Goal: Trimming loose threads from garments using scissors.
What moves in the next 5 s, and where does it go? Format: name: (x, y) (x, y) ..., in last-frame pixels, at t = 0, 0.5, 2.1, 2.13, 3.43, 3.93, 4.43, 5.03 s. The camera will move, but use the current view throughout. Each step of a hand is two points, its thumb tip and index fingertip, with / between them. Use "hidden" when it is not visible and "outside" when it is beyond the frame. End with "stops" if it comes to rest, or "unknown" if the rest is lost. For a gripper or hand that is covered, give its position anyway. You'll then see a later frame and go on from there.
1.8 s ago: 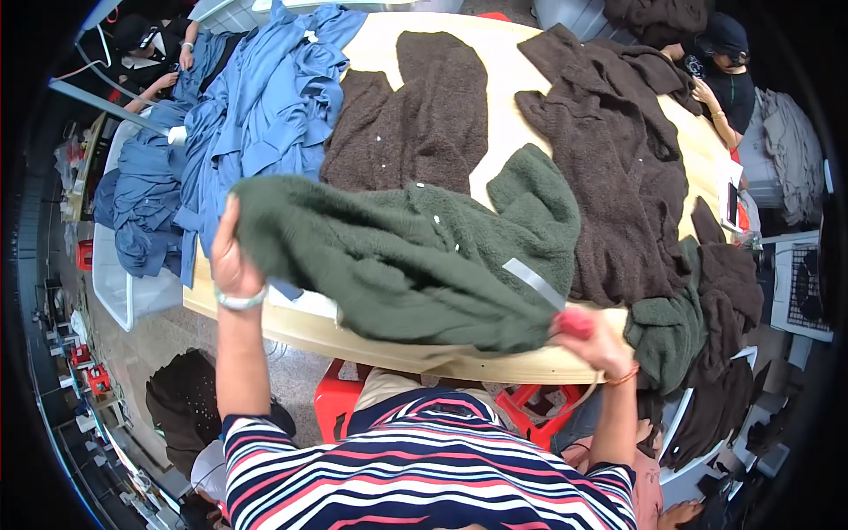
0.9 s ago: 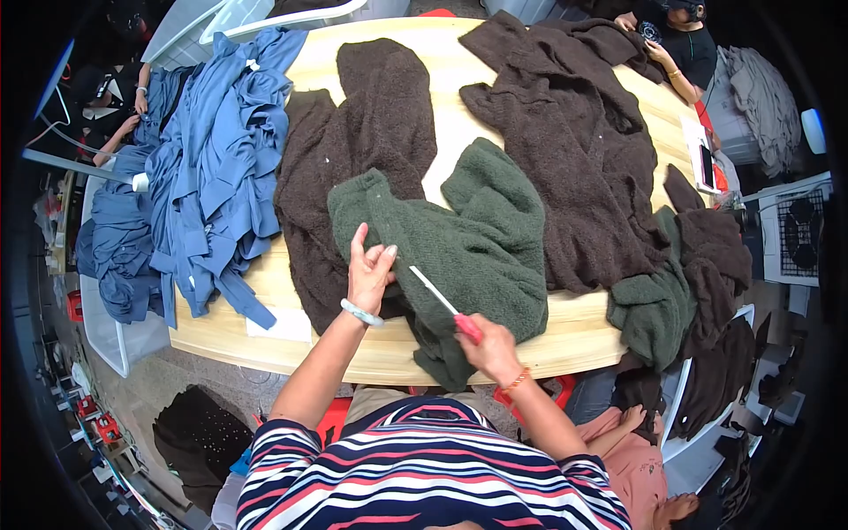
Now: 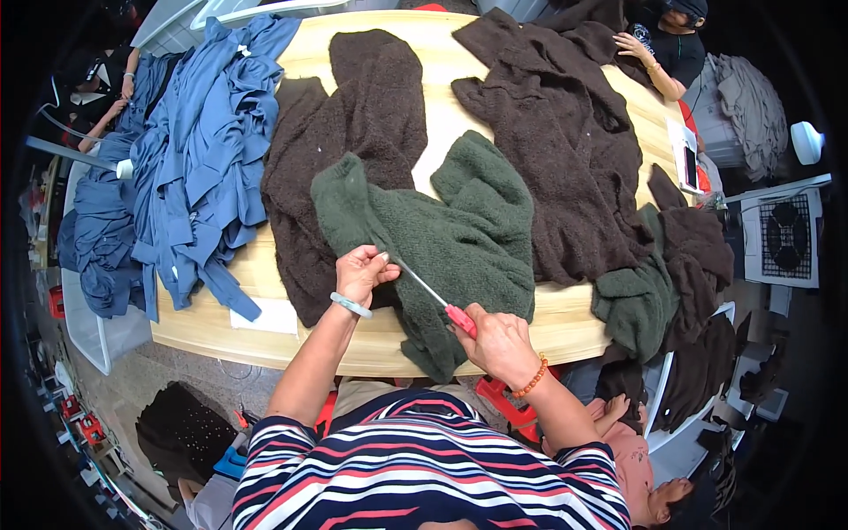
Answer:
red-handled tool with metal tip: (456, 315) (450, 305) (432, 257) (435, 259) (515, 329) (743, 327) (645, 272) (664, 287)
green knit cardigan: (441, 249) (441, 245) (434, 241) (435, 242) (461, 293) (669, 294) (655, 283) (655, 283)
brown knit cardigan: hidden hidden (579, 195) (579, 195) (579, 195) (579, 195) (551, 194) (488, 224)
brown knit cardigan: (559, 152) (559, 152) (559, 152) (559, 152) hidden hidden hidden (555, 102)
left hand: (385, 253)/(381, 252) (373, 223)/(367, 223) (366, 203)/(367, 203) (364, 204)/(366, 204) (484, 406)/(497, 347) (643, 295)/(657, 262) (531, 197)/(544, 172) (478, 272)/(489, 246)
right hand: (456, 329)/(471, 322) (450, 317)/(464, 311) (434, 272)/(451, 271) (436, 274)/(454, 274) (512, 355)/(529, 303) (731, 319)/(731, 320) (637, 283)/(641, 281) (657, 295)/(664, 286)

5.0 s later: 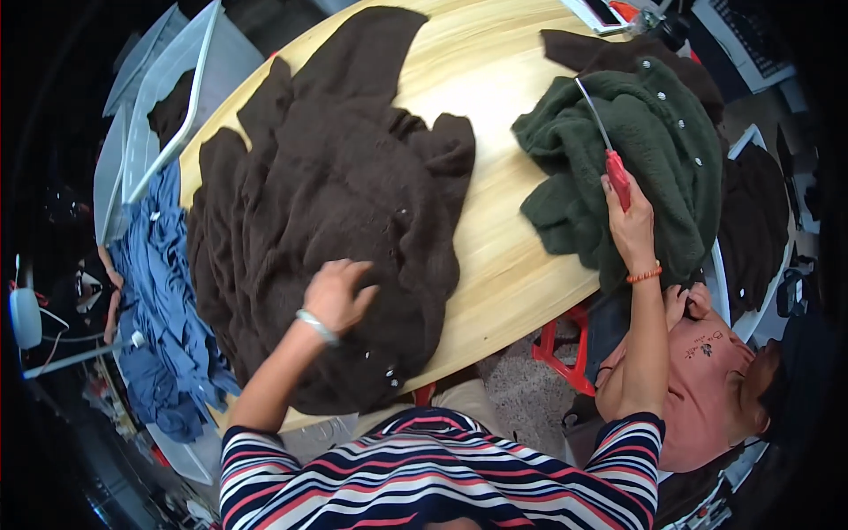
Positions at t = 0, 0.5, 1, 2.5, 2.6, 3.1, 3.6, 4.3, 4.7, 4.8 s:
red-handled tool with metal tip: (615, 168) (405, 199) (405, 172) (425, 402) (420, 414) (432, 410) (401, 434) (412, 424) (431, 353) (436, 345)
brown knit cardigan: (344, 245) (324, 273) (272, 295) (334, 274) (331, 278) (329, 289) (330, 282) (326, 288) (315, 308) (317, 307)
brown knit cardigan: (358, 73) (320, 102) stops
left hand: (369, 291)/(366, 261) (442, 332)/(428, 319) (302, 389)/(290, 375) (406, 315)/(402, 314) (406, 315)/(404, 316) (378, 357)/(378, 342) (377, 351)/(381, 341) (376, 353)/(384, 345) (432, 382)/(433, 369) (428, 388)/(429, 367)
right hand: (609, 185)/(615, 166) (404, 232)/(425, 205) (385, 204)/(394, 174) (427, 421)/(445, 412) (424, 433)/(440, 424) (432, 424)/(445, 417) (407, 450)/(419, 440) (419, 441)/(432, 430) (422, 378)/(425, 344) (430, 371)/(431, 340)

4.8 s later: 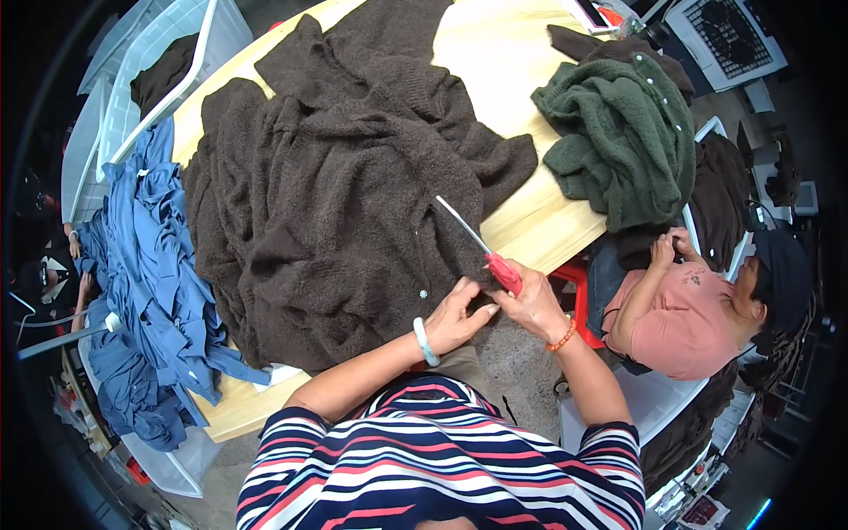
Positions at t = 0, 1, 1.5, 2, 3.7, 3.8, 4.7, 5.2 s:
red-handled tool with metal tip: (498, 268) (671, 111) (677, 50) (617, 135) (500, 224) (499, 223) (458, 247) (471, 234)
brown knit cardigan: (378, 232) (433, 217) (392, 218) (396, 195) (408, 205) (408, 200) stops
left hand: (495, 311)/(489, 293) (382, 344)/(376, 329) (217, 318)/(196, 298) (369, 260)/(365, 223) (442, 225)/(436, 198) (432, 215)/(425, 192) (381, 213)/(381, 208) (398, 203)/(390, 203)
right hand: (495, 293)/(491, 265) (642, 123)/(653, 127) (652, 61)/(654, 58) (613, 158)/(620, 142) (511, 238)/(517, 227) (510, 237)/(515, 226) (473, 258)/(481, 247) (484, 250)/(491, 240)

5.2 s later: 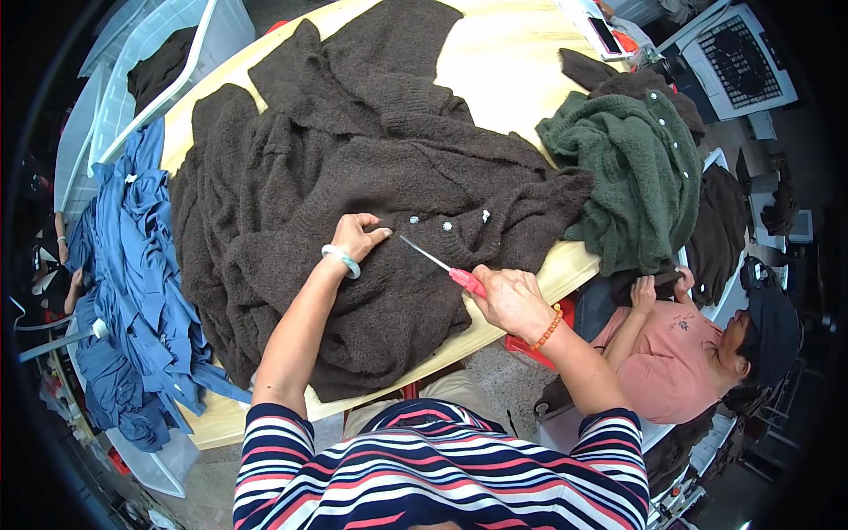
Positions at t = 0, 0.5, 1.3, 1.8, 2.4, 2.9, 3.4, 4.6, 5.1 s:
red-handled tool with metal tip: (461, 277) (477, 282) (512, 285) (483, 328) (522, 266) (552, 212) (498, 180) (446, 295) (453, 285)
brown knit cardigan: (398, 219) (402, 215) (406, 219) (411, 214) (625, 167) (607, 126) stops
brown knit cardigan: (382, 73) (382, 73) (382, 73) (382, 73) (382, 73) (382, 73) (417, 149) (437, 150) (437, 150)
brown knit cardigan: hidden hidden hidden hidden (354, 278) (347, 264) (348, 273) (336, 268) (332, 268)
left hand: (388, 233)/(380, 232) (407, 218)/(401, 212) (443, 242)/(436, 228) (448, 235)/(447, 229) (670, 295)/(677, 274) (420, 314)/(411, 286) (371, 332)/(354, 302) (381, 277)/(375, 268) (391, 246)/(384, 229)
right hand: (472, 295)/(481, 284) (488, 293)/(497, 285) (519, 300)/(528, 293) (499, 337)/(506, 330) (700, 190)/(707, 179) (551, 225)/(547, 199) (497, 198)/(499, 175) (461, 304)/(461, 290) (463, 297)/(462, 280)

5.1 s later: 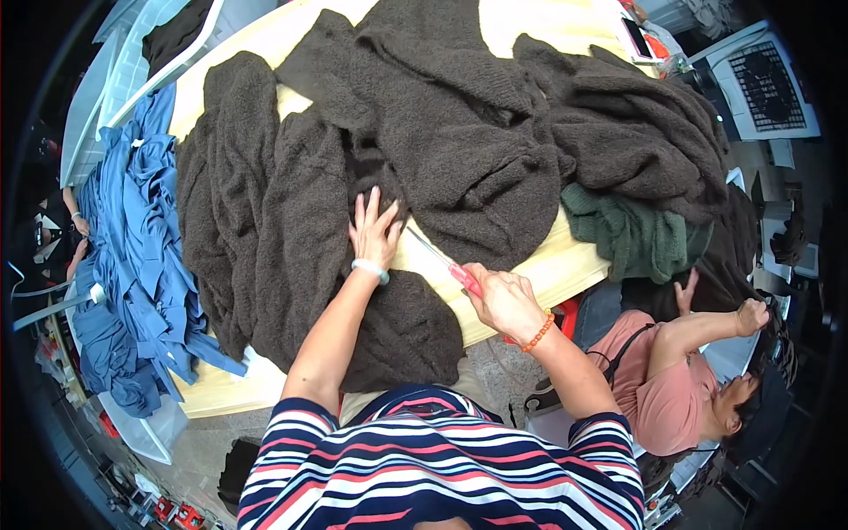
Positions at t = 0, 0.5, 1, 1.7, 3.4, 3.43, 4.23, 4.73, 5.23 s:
red-handled tool with metal tip: (461, 274) (470, 280) (466, 270) (454, 273) (441, 300) (442, 303) (445, 231) (555, 69) (419, 81)
brown knit cardigan: (338, 245) (343, 244) (339, 241) (343, 243) (327, 244) (329, 244) (359, 267) (380, 254) (315, 210)
left hand: (401, 228)/(395, 210) (381, 260)/(357, 231) (395, 232)/(384, 217) (400, 212)/(397, 211) (366, 245)/(358, 238) (363, 245)/(358, 239) (376, 200)/(370, 172) (337, 391)/(352, 372) (288, 249)/(266, 220)
right hand: (471, 287)/(470, 270) (480, 293)/(480, 275) (478, 283)/(476, 266) (468, 284)/(474, 276) (457, 314)/(460, 301) (456, 315)/(460, 302) (422, 260)/(433, 228) (507, 108)/(515, 86) (411, 119)/(428, 105)

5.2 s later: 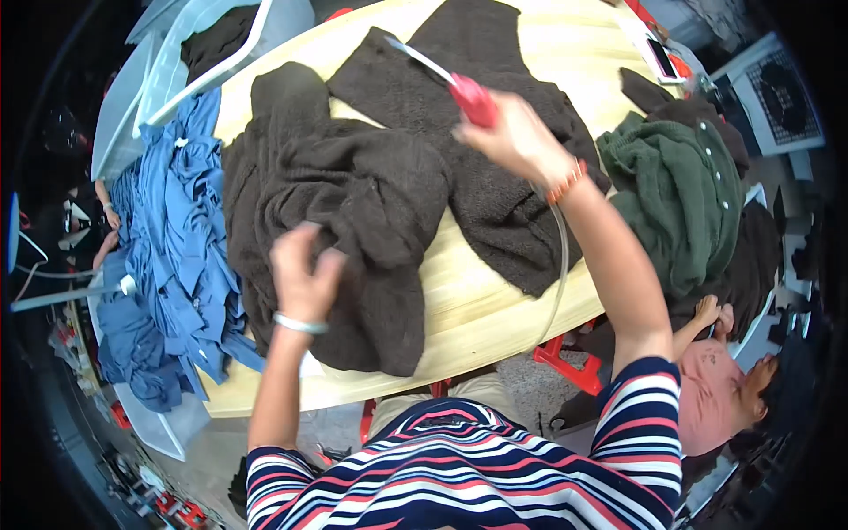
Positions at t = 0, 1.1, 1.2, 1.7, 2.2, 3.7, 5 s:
red-handled tool with metal tip: (469, 97) (465, 273) (463, 273) (432, 262) (436, 288) (443, 281) hidden
brown knit cardigan: (364, 219) (353, 216) (355, 217) (356, 215) (351, 224) (359, 220) (469, 286)
left hand: (335, 255)/(314, 226) (383, 239)/(361, 223) (389, 219)/(356, 197) (359, 217)/(360, 212) (357, 221)/(357, 213) (374, 242)/(375, 235) (418, 434)/(473, 450)
right hand: (462, 133)/(477, 121) (464, 287)/(475, 272) (464, 287)/(474, 274) (438, 276)/(452, 270) (442, 302)/(454, 291) (450, 297)/(463, 288) (455, 327)/(444, 309)

